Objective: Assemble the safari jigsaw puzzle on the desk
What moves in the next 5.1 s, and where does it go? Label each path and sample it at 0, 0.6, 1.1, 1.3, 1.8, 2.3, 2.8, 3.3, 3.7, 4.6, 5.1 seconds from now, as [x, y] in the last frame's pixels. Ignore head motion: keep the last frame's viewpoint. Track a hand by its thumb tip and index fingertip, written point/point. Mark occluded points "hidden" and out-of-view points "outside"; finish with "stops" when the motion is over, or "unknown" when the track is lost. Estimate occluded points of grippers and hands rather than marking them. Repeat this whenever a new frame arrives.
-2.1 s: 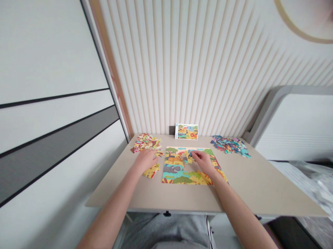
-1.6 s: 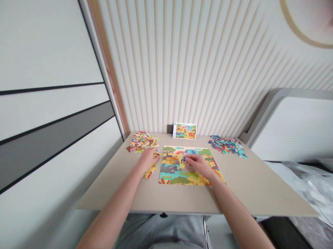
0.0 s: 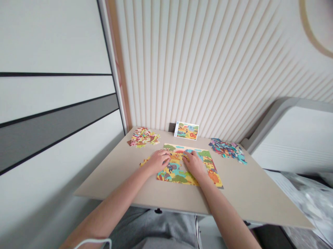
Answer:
yellow puzzle section: [144, 163] [144, 163] [144, 163] [144, 163] [144, 163] [144, 163] [144, 163] [144, 163] [144, 163] [148, 165] [151, 162]
small yellow and navy puzzle piece: [177, 160] [179, 160] [179, 160] [176, 160] [187, 159] [186, 161] stops
left hand: [169, 160]/[172, 162] [168, 177]/[171, 166] [168, 177]/[169, 166] [169, 177]/[169, 165] [166, 160]/[170, 154] [162, 157]/[165, 154] [159, 154]/[162, 153] [159, 155]/[161, 155] [156, 153]/[158, 153] [155, 164]/[155, 157] [155, 165]/[156, 155]
right hand: [184, 157]/[184, 153] [185, 160]/[183, 160] [187, 159]/[185, 159] [181, 162]/[178, 160] [188, 157]/[187, 156] [188, 161]/[188, 160] [188, 162]/[188, 162] [187, 163]/[187, 162] [188, 164]/[189, 168] [192, 156]/[191, 159] [202, 151]/[201, 153]

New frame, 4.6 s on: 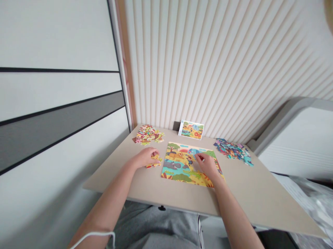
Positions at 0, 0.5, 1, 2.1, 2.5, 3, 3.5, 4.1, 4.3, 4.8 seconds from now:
orange lion puzzle section: hidden hidden hidden [174, 157] [180, 161] [203, 151] [210, 169] stops
yellow puzzle section: [155, 162] [157, 160] [156, 160] [167, 158] [170, 160] [167, 161] [167, 163] stops
left hand: [159, 161]/[159, 155] [160, 163]/[160, 152] [160, 161]/[156, 156] [169, 150]/[170, 149] [173, 154]/[175, 152] [170, 155]/[173, 155] [171, 157]/[174, 159] stops
right hand: [197, 156]/[195, 159] [207, 151]/[206, 153] [204, 153]/[203, 155] [187, 160]/[185, 162] [185, 159]/[183, 163] [207, 151]/[206, 156] [214, 171]/[215, 176] [212, 174]/[211, 173] [212, 174]/[207, 172] [213, 173]/[206, 171]

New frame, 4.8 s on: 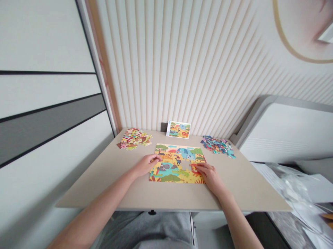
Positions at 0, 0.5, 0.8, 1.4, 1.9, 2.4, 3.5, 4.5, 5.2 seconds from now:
yellow puzzle section: [157, 166] [156, 166] [158, 165] [165, 163] [167, 166] [170, 172] [186, 169] stops
left hand: [159, 160]/[162, 162] [159, 160]/[162, 161] [160, 160]/[162, 159] [163, 161]/[163, 158] [164, 163]/[166, 157] [166, 169]/[168, 164] [160, 162]/[162, 162] [162, 166]/[165, 162] [162, 168]/[167, 155]
right hand: [200, 170]/[195, 168] [199, 170]/[195, 169] [202, 171]/[197, 169] [198, 172]/[193, 170] [197, 173]/[192, 171] [183, 179]/[179, 174] [191, 168]/[187, 164] [182, 175]/[181, 164] [202, 168]/[198, 160]

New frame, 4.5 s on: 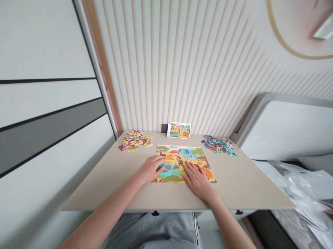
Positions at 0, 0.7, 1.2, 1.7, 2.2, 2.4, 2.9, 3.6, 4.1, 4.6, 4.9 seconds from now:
left hand: [164, 167]/[167, 162] [164, 169]/[168, 156] [169, 162]/[173, 152] [164, 163]/[169, 151] stops
right hand: [184, 176]/[182, 164] [203, 168]/[199, 159] [195, 158]/[193, 150] [197, 157]/[194, 150] [207, 150]/[203, 150] [211, 149]/[208, 149] [214, 149]/[211, 148] [223, 144]/[228, 143] [223, 146]/[225, 144] [220, 140]/[224, 139] [213, 138]/[218, 138]

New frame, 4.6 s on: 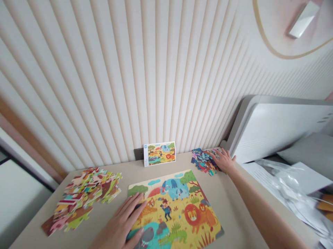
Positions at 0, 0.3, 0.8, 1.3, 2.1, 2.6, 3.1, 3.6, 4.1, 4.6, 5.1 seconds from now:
safari jigsaw puzzle: [171, 210] [171, 210] [171, 210] [171, 210] [171, 210] [171, 210] [170, 211] [170, 211] [168, 206] [171, 194] [172, 190]
pile of blue puzzle pieces: [207, 160] [207, 160] [208, 163] [210, 166] [212, 170] [215, 170] [222, 178] [225, 181] [235, 193] [237, 195] [245, 203]
left hand: [139, 226]/[147, 203] [140, 226]/[148, 203] [140, 225]/[148, 203] [141, 225]/[148, 203] [140, 226]/[148, 204] [140, 227]/[148, 203] [140, 226]/[147, 204] [141, 233]/[147, 205] [142, 227]/[147, 201] [149, 212]/[152, 190] [152, 206]/[155, 185]
right hand: [211, 154]/[215, 150] [203, 152]/[208, 149] [206, 159]/[206, 154] [202, 159]/[201, 153] [200, 162]/[198, 156] [195, 163]/[195, 155] [202, 173]/[198, 162] [206, 171]/[204, 159] [214, 185]/[208, 168] [211, 165]/[211, 156] [214, 174]/[210, 163]

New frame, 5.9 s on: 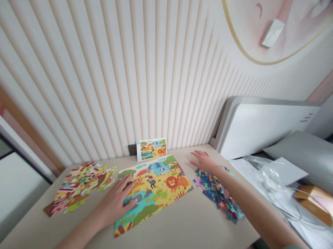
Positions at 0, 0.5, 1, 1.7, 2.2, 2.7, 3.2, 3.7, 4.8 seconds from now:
safari jigsaw puzzle: [154, 184] [152, 183] [157, 177] [160, 172] [162, 170] [164, 169] stops
safari reference picture card: [152, 149] [152, 145] [195, 167] [200, 175] [200, 177] [201, 179] [201, 181] [204, 188] hidden
left hand: [133, 199]/[136, 181] [135, 202]/[140, 189] [144, 199]/[147, 180] [146, 191]/[149, 174] unknown
right hand: [190, 162]/[190, 153] [166, 145]/[167, 147] [206, 157]/[205, 162] [211, 164]/[211, 169] unknown

